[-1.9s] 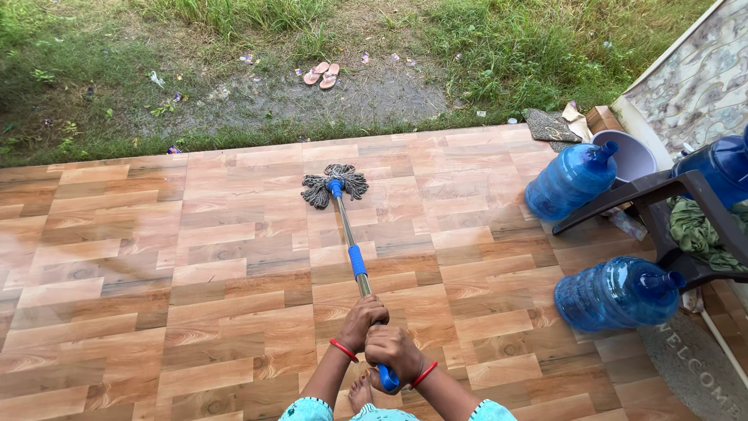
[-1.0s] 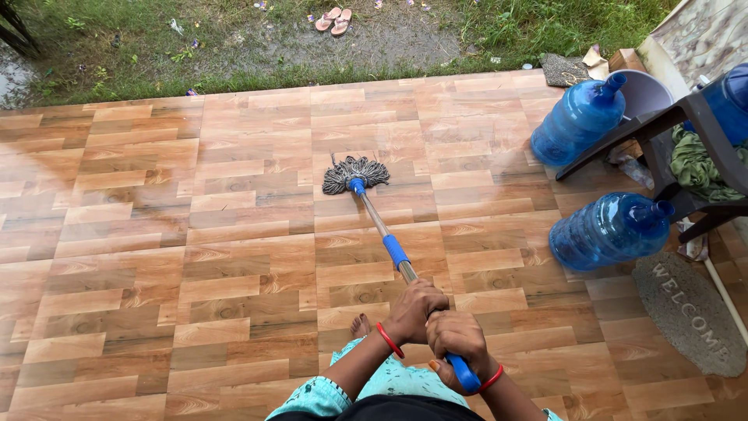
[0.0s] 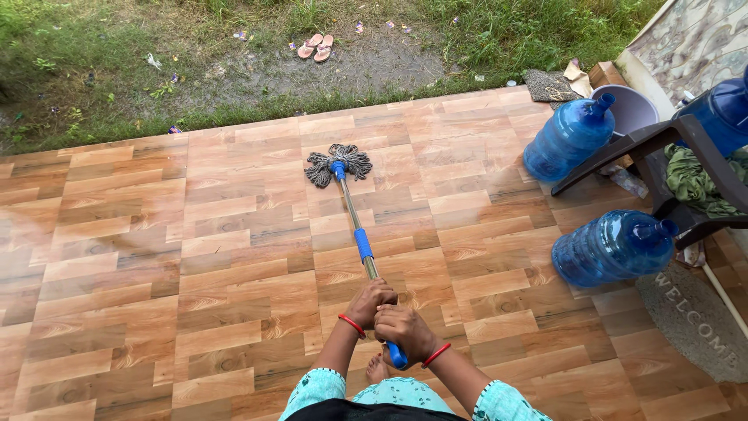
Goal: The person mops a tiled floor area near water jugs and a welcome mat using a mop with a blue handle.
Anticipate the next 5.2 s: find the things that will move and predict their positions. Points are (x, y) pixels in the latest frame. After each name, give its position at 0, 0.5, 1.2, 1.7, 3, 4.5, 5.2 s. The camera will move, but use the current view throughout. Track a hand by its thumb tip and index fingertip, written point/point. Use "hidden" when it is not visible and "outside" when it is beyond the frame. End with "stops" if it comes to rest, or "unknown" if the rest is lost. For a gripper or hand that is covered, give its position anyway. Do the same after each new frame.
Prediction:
string mop with blue handle: (359, 230) (400, 321) (396, 299) (363, 258) (401, 415) outside (381, 413)
left hand: (393, 310)/(388, 305) (450, 391)/(444, 386) (444, 387)/(438, 380) (396, 336)/(390, 333) outside outside outside
right hand: (389, 345)/(386, 338) outside outside (389, 385)/(393, 378) outside outside outside

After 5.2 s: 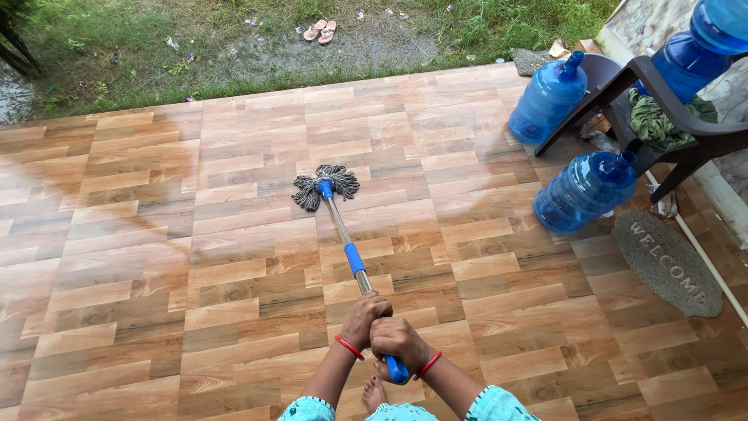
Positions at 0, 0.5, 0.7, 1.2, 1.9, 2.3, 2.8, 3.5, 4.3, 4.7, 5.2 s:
string mop with blue handle: (349, 244) (372, 290) (382, 319) (361, 309) (327, 263) (336, 290) (343, 308) (297, 240) (309, 279) (287, 235) (263, 215)
left hand: (389, 318)/(384, 317) (429, 364)/(421, 361) (453, 390)/(447, 386) (436, 385)/(428, 379) (374, 330)/(370, 329) (403, 360)/(396, 356) (439, 377)/(429, 370) (357, 294)/(360, 285) (394, 325)/(387, 322) (363, 281)/(356, 280) (325, 263)/(322, 263)
right hand: (384, 360)/(385, 355) outside/(440, 414) outside outside (366, 380)/(368, 371) outside/(406, 411) outside (350, 325)/(348, 322) (392, 369)/(399, 359) (352, 307)/(360, 299) (317, 286)/(316, 278)

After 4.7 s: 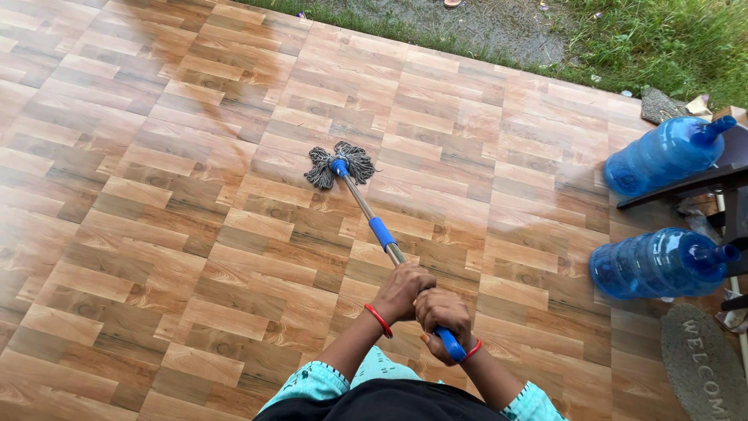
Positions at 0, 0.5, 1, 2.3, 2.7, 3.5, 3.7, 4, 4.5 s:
string mop with blue handle: (375, 220) (354, 184) (395, 223) (348, 183) (355, 227) (303, 259) (286, 250) (282, 278) (257, 359)
left hand: (429, 297)/(422, 293) (391, 256)/(389, 255) (457, 298)/(452, 293) (390, 261)/(386, 259) (412, 309)/(407, 307) (355, 343)/(351, 342) (331, 336)/(327, 332) (332, 369)/(328, 365) outside
right hand: (422, 335)/(433, 330) (385, 286)/(387, 279) (460, 336)/(474, 329) (387, 288)/(389, 279) (400, 358)/(412, 350) (321, 398)/(328, 396) (295, 390)/(297, 383) outside outside

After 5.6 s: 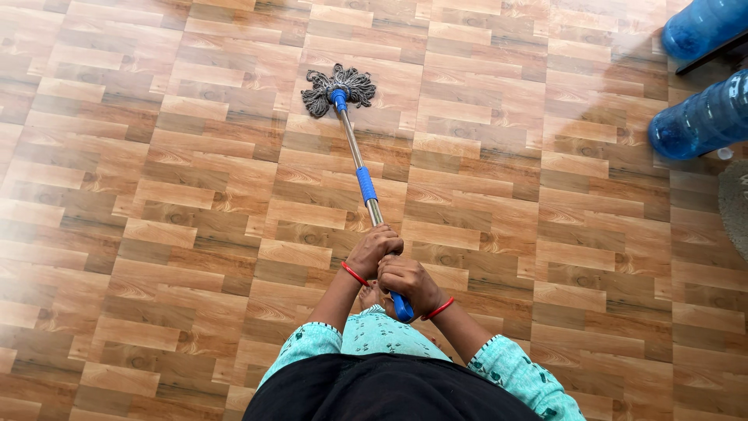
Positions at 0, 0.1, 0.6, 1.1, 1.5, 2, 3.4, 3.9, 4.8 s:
string mop with blue handle: (362, 170) (361, 173) (412, 209) (429, 179) (403, 122) (439, 131) (333, 6) outside (339, 74)
left hand: (396, 257)/(392, 253) (399, 260)/(394, 258) (481, 293)/(475, 289) (501, 262)/(492, 257) (458, 193)/(452, 191) (520, 198)/(513, 191) (387, 78)/(382, 77) (342, 53)/(341, 51) (390, 149)/(387, 142)
right hand: (388, 296)/(390, 290) (391, 305)/(396, 298) (486, 349)/(499, 341) (514, 298)/(522, 292) (463, 219)/(470, 212) (549, 209)/(548, 205) (385, 81)/(389, 71) (345, 50)/(341, 40) (382, 167)/(384, 158)

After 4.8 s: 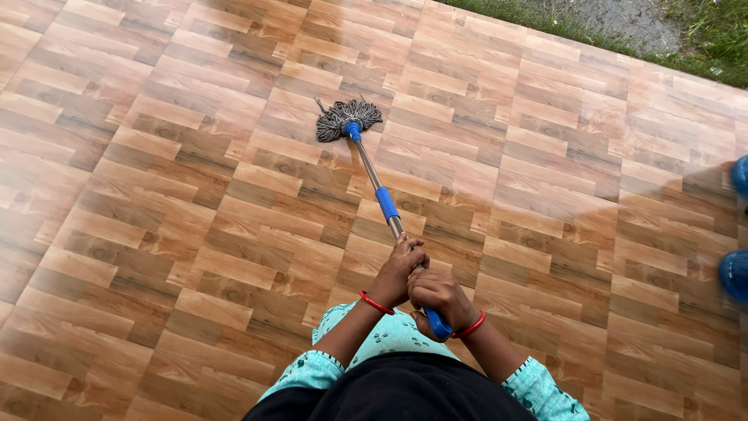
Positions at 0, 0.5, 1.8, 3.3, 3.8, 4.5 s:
string mop with blue handle: (381, 189) (395, 271) (372, 154) (388, 151) (415, 227) (422, 269)
left hand: (426, 269)/(424, 262) (448, 366)/(445, 355) (393, 244)/(392, 238) (383, 234)/(384, 228) (414, 321)/(415, 311) (424, 371)/(424, 362)
right hand: (421, 314)/(425, 307) outside (380, 275)/(381, 269) (360, 263)/(363, 255) (393, 362)/(398, 360) outside

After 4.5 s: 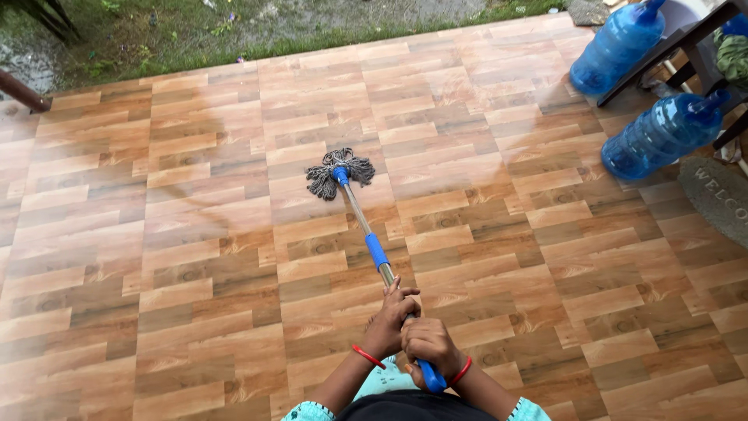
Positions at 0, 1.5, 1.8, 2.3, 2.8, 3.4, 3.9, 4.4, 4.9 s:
string mop with blue handle: (370, 235) (432, 199) (418, 166) (408, 149) (463, 170) (448, 157) (412, 139) (471, 168) (482, 164)
left hand: (417, 323)/(414, 316) (474, 273)/(471, 267) (452, 230)/(450, 230) (443, 213)/(440, 209) (513, 241)/(508, 235) (499, 231)/(494, 226) (440, 203)/(439, 198) (509, 235)/(507, 229) (518, 240)/(515, 237)
right hand: (410, 365)/(418, 358) (488, 310)/(495, 301) (461, 261)/(465, 251) (455, 232)/(452, 223) (536, 267)/(540, 255) (516, 250)/(520, 236) (453, 222)/(451, 212) (533, 262)/(537, 249) (547, 258)/(555, 246)

